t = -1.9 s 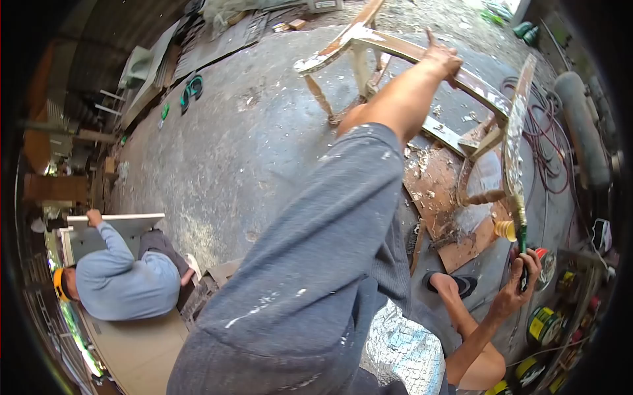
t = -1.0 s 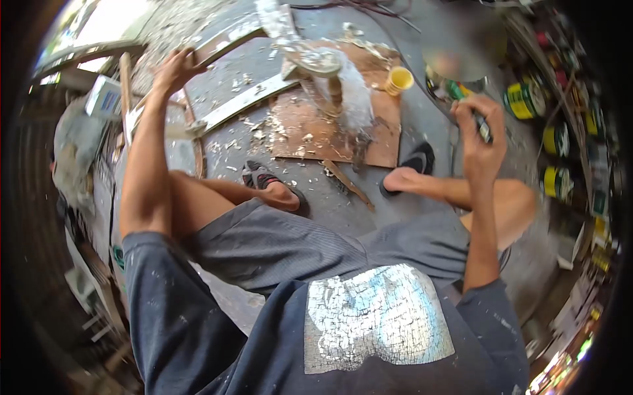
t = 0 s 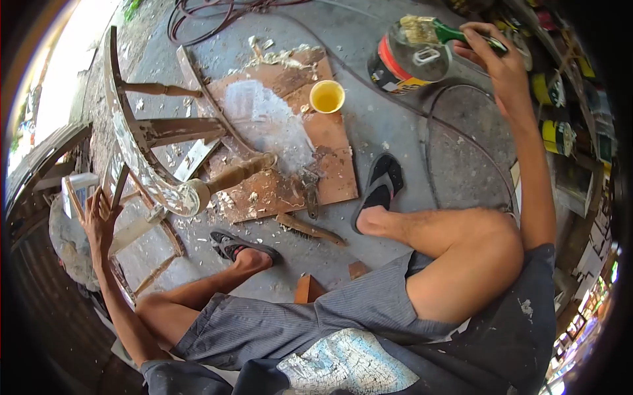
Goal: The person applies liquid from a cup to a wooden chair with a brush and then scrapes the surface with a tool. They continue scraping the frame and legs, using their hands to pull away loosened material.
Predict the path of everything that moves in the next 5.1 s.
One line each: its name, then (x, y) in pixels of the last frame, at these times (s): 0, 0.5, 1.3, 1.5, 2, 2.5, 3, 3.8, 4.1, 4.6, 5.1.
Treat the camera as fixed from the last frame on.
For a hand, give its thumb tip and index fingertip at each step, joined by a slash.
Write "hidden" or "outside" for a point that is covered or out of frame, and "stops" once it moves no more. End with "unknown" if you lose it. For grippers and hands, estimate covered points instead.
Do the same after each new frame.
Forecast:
wooden chair frame with peeling paint: (158, 168) (155, 174) (157, 182) (156, 175) (151, 181) (151, 183) (150, 187) (155, 180) stops
green-handled paintbrush: (442, 33) (424, 41) (419, 44) stops
metal scraper with dark handle: (311, 191) (311, 191) (311, 191) (302, 180) (289, 149) (284, 152) (282, 156) (282, 164) (280, 164) (281, 163) (289, 161)
right hand: (471, 34)/(463, 31) (423, 60)/(412, 45) (296, 191)/(311, 174) (300, 190)/(313, 177) (293, 152)/(289, 145) (289, 154)/(283, 151) (289, 162)/(285, 154) (286, 181)/(284, 164) (283, 175)/(284, 164) (283, 173)/(283, 164) (296, 172)/(293, 165)

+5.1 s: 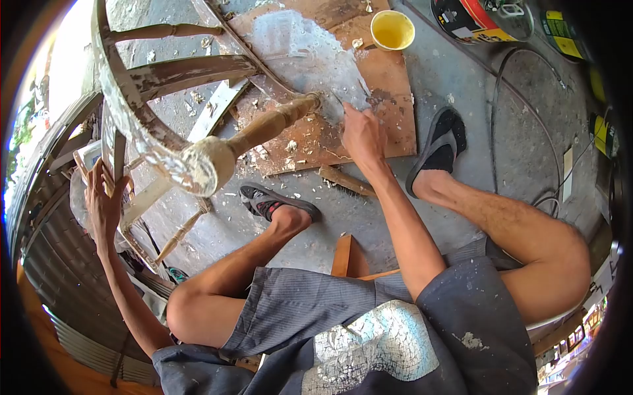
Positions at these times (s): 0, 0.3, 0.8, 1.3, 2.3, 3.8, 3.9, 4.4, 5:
wooden chair frame with peeling paint: (173, 133) (164, 135) (150, 159) (123, 163) (165, 178) (169, 178) (170, 178) (164, 182) (160, 179)
green-handled paintbrush: outside outside outside outside outside hidden outside (313, 220) (395, 143)
metal scraper with dark handle: (343, 103) (335, 102) (370, 104) (370, 103) (344, 99) (376, 121) stops
left hand: (121, 177)/(101, 159) (124, 178)/(100, 158) (129, 179)/(113, 169) (97, 204)/(83, 194) (182, 248)/(156, 243) (181, 247)/(158, 234) (181, 247)/(158, 234) (178, 245)/(151, 229) (176, 244)/(147, 229)
right hand: (351, 117)/(347, 109) (343, 108)/(337, 101) (368, 115)/(365, 103) (371, 117)/(369, 107) (349, 115)/(345, 96) unknown

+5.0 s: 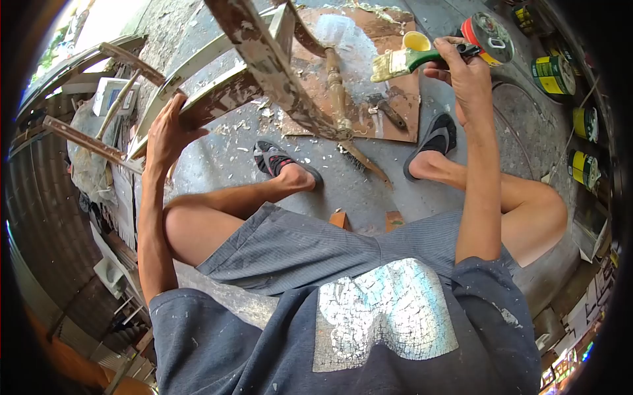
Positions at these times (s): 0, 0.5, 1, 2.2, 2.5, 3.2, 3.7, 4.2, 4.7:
green-handled paintbrush: (419, 60) (427, 39) (420, 36) (346, 31) (352, 32) (330, 30) (333, 22) (336, 30) (352, 41)
right hand: (437, 41)/(433, 41) (427, 32)/(430, 30) (421, 28)/(425, 27) (359, 27)/(358, 26) (365, 30)/(363, 28) (338, 30)/(335, 29) (347, 22)/(343, 20) (346, 30)/(343, 30) (363, 44)/(362, 41)

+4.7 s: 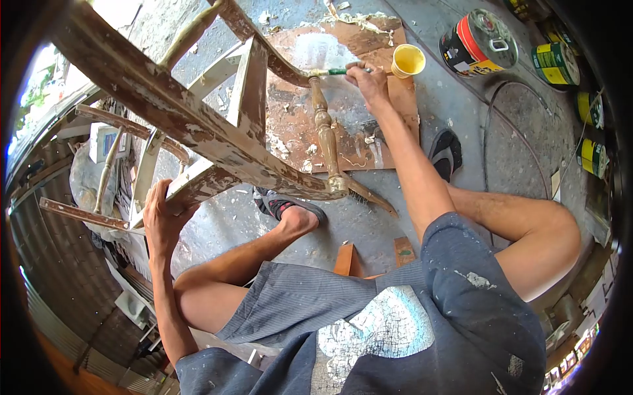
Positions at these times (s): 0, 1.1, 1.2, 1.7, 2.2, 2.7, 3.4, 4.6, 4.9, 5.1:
wooden chair frame with peeling paint: (203, 128) (180, 142) (177, 141) (172, 156) (157, 177) (156, 187) (160, 178) (158, 188) (158, 186) (157, 183)
green-handled paintbrush: (334, 71) (384, 38) (385, 33) (382, 56) (394, 40) (361, 48) (359, 35) (328, 54) (230, 2) outside
left hand: (193, 207)/(170, 183) (194, 213)/(170, 189) (195, 214)/(169, 189) (195, 215)/(175, 196) (193, 218)/(179, 197) (191, 221)/(179, 196) (195, 217)/(191, 200) (189, 224)/(181, 203) stops
right hand: (348, 71)/(346, 68) (430, 47)/(423, 48) (434, 41)/(428, 43) (427, 55)/(421, 56) (443, 42)/(436, 44) (415, 38)/(409, 39) (383, 9)/(382, 15) (344, 38)/(350, 37) outside outside

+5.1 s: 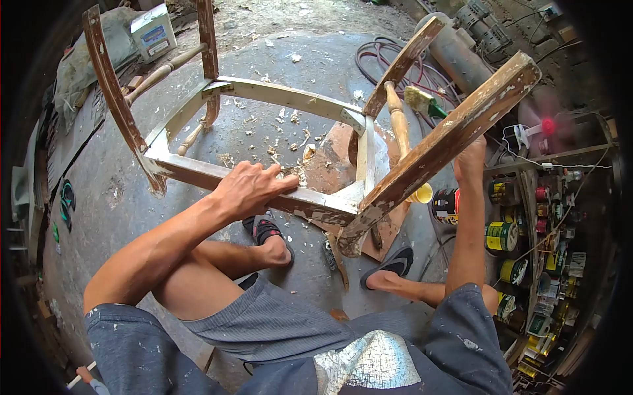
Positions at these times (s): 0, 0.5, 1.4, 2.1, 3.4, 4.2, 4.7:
wooden chair frame with peeling paint: (272, 143) (279, 143) (316, 163) (296, 174) (256, 166) (265, 146) (266, 148)
green-handled paintbrush: (433, 108) (468, 191) (474, 247) (469, 247) (465, 234) (461, 237) (462, 242)
left hand: (265, 201)/(287, 182) (264, 199)/(284, 177) (265, 195)/(283, 165) (264, 193)/(282, 161) (275, 176)/(291, 146) (305, 143)/(314, 132) (300, 153)/(314, 137)
right hand: (454, 125)/(455, 117) (478, 199)/(479, 196) (482, 260)/(481, 256) (478, 261)/(477, 256) (479, 250)/(477, 243) (474, 250)/(473, 244) (475, 255)/(474, 249)

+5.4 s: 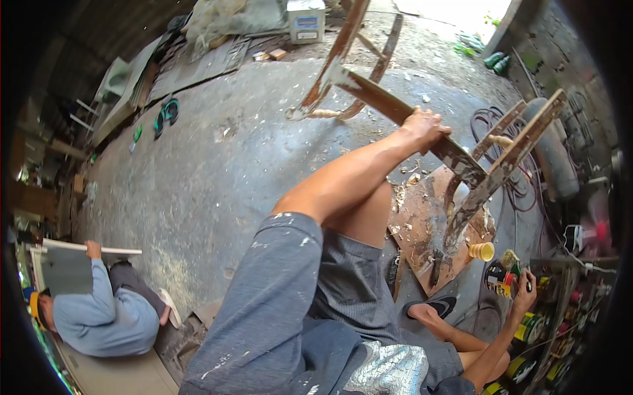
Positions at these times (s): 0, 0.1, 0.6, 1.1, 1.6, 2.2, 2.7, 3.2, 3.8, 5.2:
wooden chair frame with peeling paint: (415, 126) (415, 126) (431, 130) (454, 159) (457, 159) (455, 154) (454, 152) (450, 150) stops
green-handled paintbrush: (515, 268) (518, 269) (526, 273) (550, 286) (534, 278) (527, 276) stops
metal scraper with dark handle: (436, 269) (436, 269) (436, 269) (436, 269) (436, 269) (436, 269) (453, 262) (496, 168) (500, 160) (514, 156)
left hand: (422, 154)/(446, 133) (421, 154)/(446, 133) (416, 153)/(440, 131) (419, 168)/(442, 150) (422, 166)/(445, 152) (422, 164)/(444, 150) (419, 164)/(442, 149) stops
right hand: (525, 274)/(524, 272) (527, 274)/(525, 272) (532, 277)/(533, 273) (548, 283)/(550, 282) (527, 273)/(530, 273) (454, 265)/(460, 267) (449, 267)/(457, 268) (498, 173)/(498, 163) (499, 171)/(496, 158) (516, 162)/(512, 151)

